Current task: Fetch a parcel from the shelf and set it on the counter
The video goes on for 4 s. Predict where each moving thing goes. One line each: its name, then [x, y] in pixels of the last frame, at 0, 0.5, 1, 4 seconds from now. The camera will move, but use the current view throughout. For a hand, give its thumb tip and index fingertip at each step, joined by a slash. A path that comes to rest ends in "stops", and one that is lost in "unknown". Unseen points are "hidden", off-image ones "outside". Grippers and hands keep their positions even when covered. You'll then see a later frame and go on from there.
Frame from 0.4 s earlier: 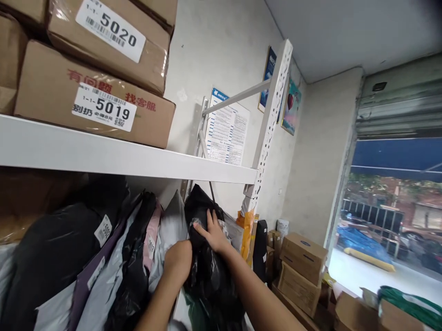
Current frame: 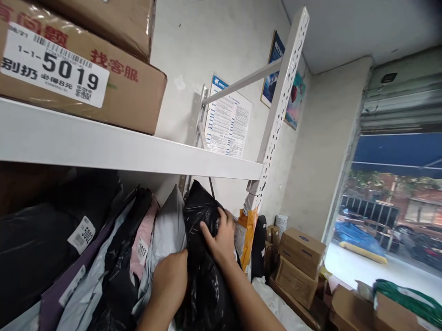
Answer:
black plastic mailer bag: [206, 253] [209, 251] [211, 236] hidden
right hand: [199, 221]/[215, 207] [201, 211]/[204, 209] [216, 256]/[212, 239] unknown

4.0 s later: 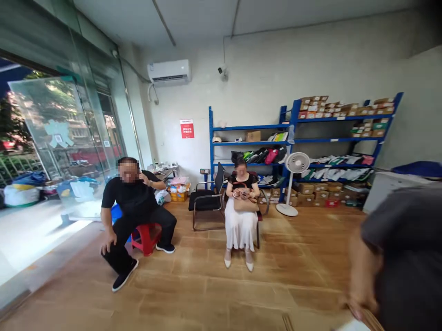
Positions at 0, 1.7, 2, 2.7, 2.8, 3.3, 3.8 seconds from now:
smartphone in a tan case: hidden [164, 170] [164, 170] [164, 170] [165, 170] [166, 166] [167, 160]

